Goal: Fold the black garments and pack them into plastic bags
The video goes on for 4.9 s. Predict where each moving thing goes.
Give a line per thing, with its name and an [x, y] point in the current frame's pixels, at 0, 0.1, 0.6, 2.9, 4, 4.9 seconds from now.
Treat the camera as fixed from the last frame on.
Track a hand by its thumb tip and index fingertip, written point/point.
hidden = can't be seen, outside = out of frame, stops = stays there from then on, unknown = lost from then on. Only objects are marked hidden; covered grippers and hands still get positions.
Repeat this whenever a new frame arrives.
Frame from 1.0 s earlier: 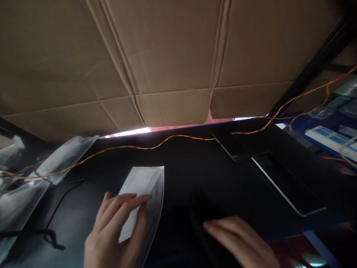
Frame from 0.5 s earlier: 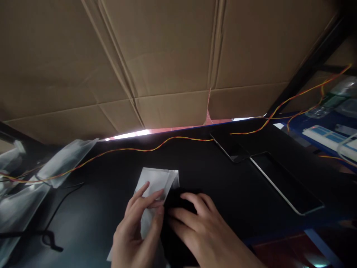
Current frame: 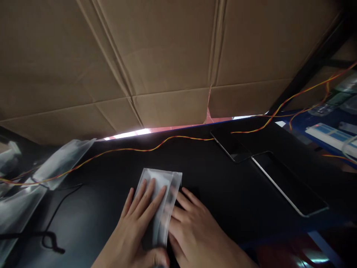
frosted plastic zip bag with logo: [157, 208] [157, 209] [160, 212] [165, 226] [79, 209] [79, 209]
left hand: [170, 262]/[163, 192] outside/[163, 192] outside/[166, 194] unknown
right hand: [163, 236]/[157, 220] [162, 228]/[158, 212] [158, 231]/[143, 210] [215, 188]/[207, 194] [208, 201]/[198, 186] [193, 204]/[188, 179]

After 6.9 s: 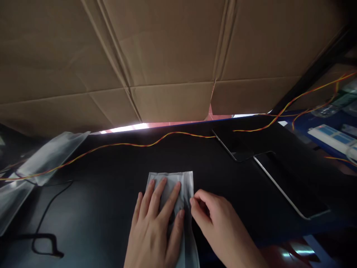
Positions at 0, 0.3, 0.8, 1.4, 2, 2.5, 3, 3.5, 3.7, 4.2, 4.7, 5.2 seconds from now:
frosted plastic zip bag with logo: [170, 217] [170, 220] [170, 223] [175, 235] [138, 218] [119, 208] [57, 212] stops
black garment: hidden hidden hidden hidden [205, 198] [198, 190] [212, 201] [189, 204] [196, 206] [189, 216] [186, 211] [180, 212]
left hand: [173, 212]/[181, 187] [173, 211]/[181, 184] [172, 214]/[183, 188] [168, 223]/[176, 194] unknown
right hand: [194, 199]/[199, 216] [193, 203]/[201, 221] [198, 228]/[204, 247] [206, 222]/[193, 206] [221, 199]/[222, 185] [194, 202]/[186, 192] [253, 194]/[268, 177] [242, 198]/[238, 195] [259, 191]/[257, 185] [229, 166]/[229, 164] [210, 234]/[201, 196] [197, 237]/[190, 198]

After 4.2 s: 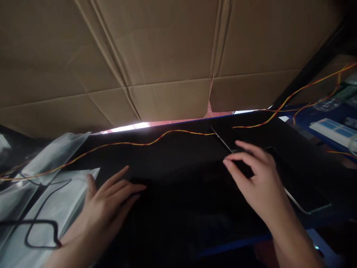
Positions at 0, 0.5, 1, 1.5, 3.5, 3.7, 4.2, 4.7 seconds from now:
black garment: [187, 212] [185, 207] [179, 208] [182, 203] [186, 204] [191, 197] [191, 197] [195, 195]
left hand: [134, 194]/[143, 185] [163, 229]/[165, 191] [152, 245]/[160, 196] [159, 207]/[160, 177] [143, 212]/[162, 190] [169, 213]/[184, 190] [159, 216]/[168, 187] [150, 222]/[160, 193]
right hand: [226, 162]/[226, 160] [209, 229]/[200, 193] [195, 232]/[189, 195] [201, 193]/[193, 173] [219, 195]/[209, 185] [209, 205]/[193, 202] [232, 192]/[229, 177] unknown

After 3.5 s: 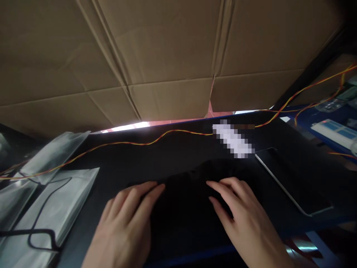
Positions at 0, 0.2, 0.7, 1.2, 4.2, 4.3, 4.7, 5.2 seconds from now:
frosted plastic zip bag with logo: [53, 214] [53, 214] [53, 214] [53, 214] [145, 210] [131, 197] [135, 195] [145, 206]
black garment: [187, 205] [192, 198] [191, 198] [196, 196] [197, 190] [189, 206] [201, 225] [180, 215]
left hand: [143, 212]/[162, 190] [169, 214]/[184, 190] [159, 217]/[168, 188] [150, 222]/[160, 193] unknown
right hand: [220, 197]/[209, 186] [210, 207]/[194, 203] [234, 193]/[230, 178] unknown

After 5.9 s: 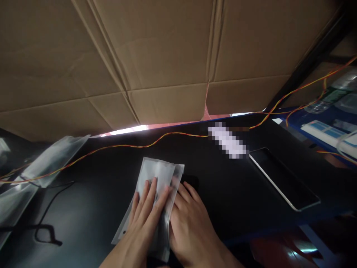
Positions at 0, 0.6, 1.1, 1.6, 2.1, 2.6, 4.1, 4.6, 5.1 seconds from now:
frosted plastic zip bag with logo: [152, 207] [159, 211] [157, 211] [153, 210] [159, 214] [162, 210] [167, 215] [122, 209] [76, 202]
left hand: [176, 261]/[167, 195] [169, 251]/[171, 200] [158, 255]/[164, 190] [165, 263]/[157, 187] [171, 265]/[161, 191] [169, 241]/[162, 189] unknown
right hand: [162, 215]/[156, 192] [164, 224]/[154, 211] [169, 236]/[164, 218] [178, 213]/[176, 190] [175, 209]/[165, 189] [182, 207]/[173, 182] [211, 193]/[204, 194] [213, 192]/[203, 184] [205, 192]/[196, 181]

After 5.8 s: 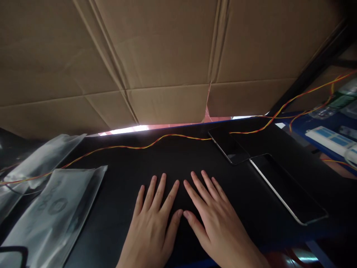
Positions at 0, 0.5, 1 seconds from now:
frosted plastic zip bag with logo: [55, 216] [106, 217] [150, 219]
right hand: [186, 212]/[184, 183] [188, 210]/[184, 182] [195, 204]/[186, 183]

